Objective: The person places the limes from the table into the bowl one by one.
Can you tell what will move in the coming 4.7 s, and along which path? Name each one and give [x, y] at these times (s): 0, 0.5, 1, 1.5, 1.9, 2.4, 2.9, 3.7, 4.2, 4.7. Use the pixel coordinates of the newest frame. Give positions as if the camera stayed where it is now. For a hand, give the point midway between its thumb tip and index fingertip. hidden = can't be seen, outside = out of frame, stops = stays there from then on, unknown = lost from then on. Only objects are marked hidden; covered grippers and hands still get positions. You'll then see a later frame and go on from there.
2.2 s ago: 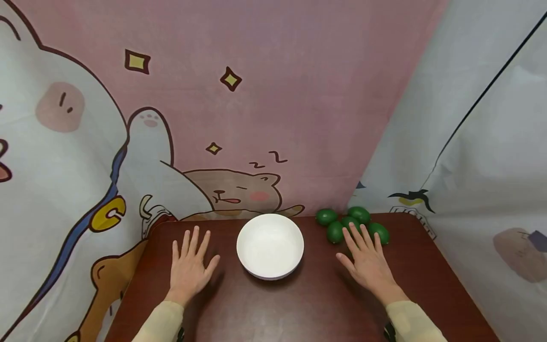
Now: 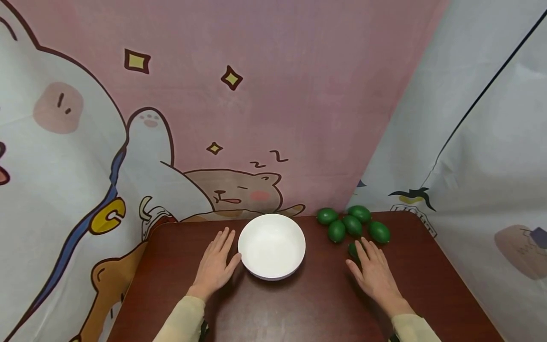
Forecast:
right hand: [358, 251] [361, 252] [366, 253] stops

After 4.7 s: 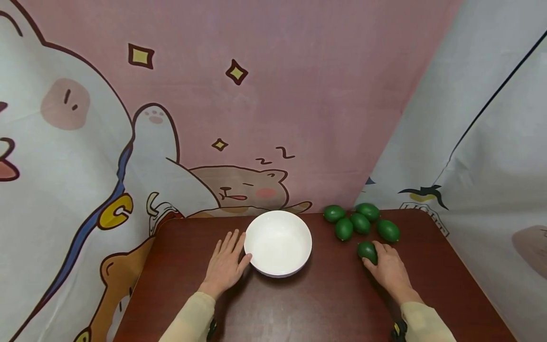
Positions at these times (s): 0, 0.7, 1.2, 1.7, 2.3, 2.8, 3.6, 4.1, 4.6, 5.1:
green lime: [368, 253] [364, 250] [361, 248] [357, 245] [349, 242] [342, 240] [328, 240] [320, 240] [313, 241] [305, 242]
right hand: [376, 252] [371, 249] [368, 246] [364, 243] [356, 239] [349, 238] [335, 238] [325, 238] [318, 240] [310, 242]

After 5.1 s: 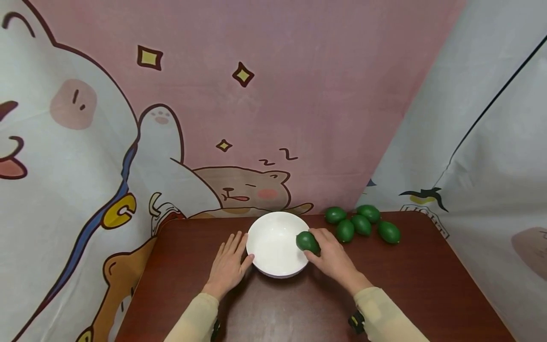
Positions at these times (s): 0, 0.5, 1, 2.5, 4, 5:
green lime: [308, 242] [302, 245] [295, 250] [285, 259] [283, 262] [288, 255]
right hand: [312, 243] [307, 245] [300, 250] [290, 258] [289, 261] [292, 257]

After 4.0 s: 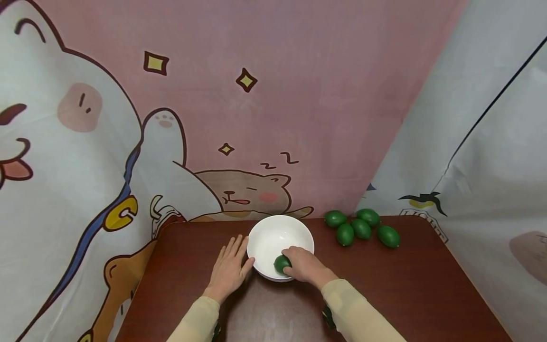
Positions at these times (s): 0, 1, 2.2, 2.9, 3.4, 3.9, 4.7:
right hand: [290, 264] [293, 260] [321, 246] [328, 243] [335, 243] [342, 243] [349, 239]

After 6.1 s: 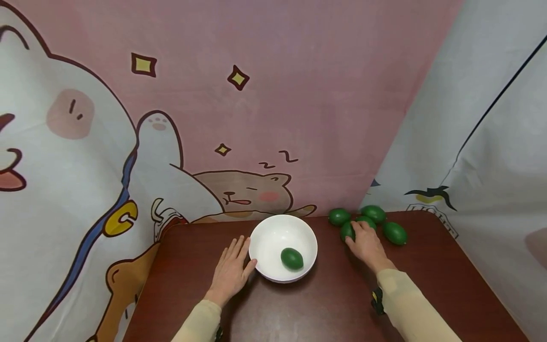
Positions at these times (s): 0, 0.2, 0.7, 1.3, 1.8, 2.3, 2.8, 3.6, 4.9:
green lime: [349, 232] [349, 232] [348, 232] [349, 234] [352, 238] [353, 240] [353, 240] [351, 241] [337, 233]
right hand: [356, 230] [356, 230] [355, 229] [353, 232] [356, 236] [361, 238] [360, 239] [357, 238] [344, 229]

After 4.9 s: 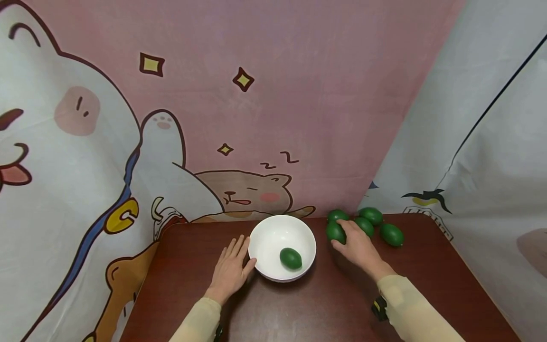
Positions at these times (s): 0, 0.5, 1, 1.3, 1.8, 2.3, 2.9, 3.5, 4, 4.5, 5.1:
green lime: [336, 233] [330, 230] [324, 229] [319, 229] [311, 231] [304, 235] [300, 237] [296, 238] [294, 239] [293, 239] [294, 244]
right hand: [342, 230] [336, 227] [328, 227] [324, 227] [315, 229] [309, 234] [304, 237] [301, 238] [298, 238] [297, 239] [298, 244]

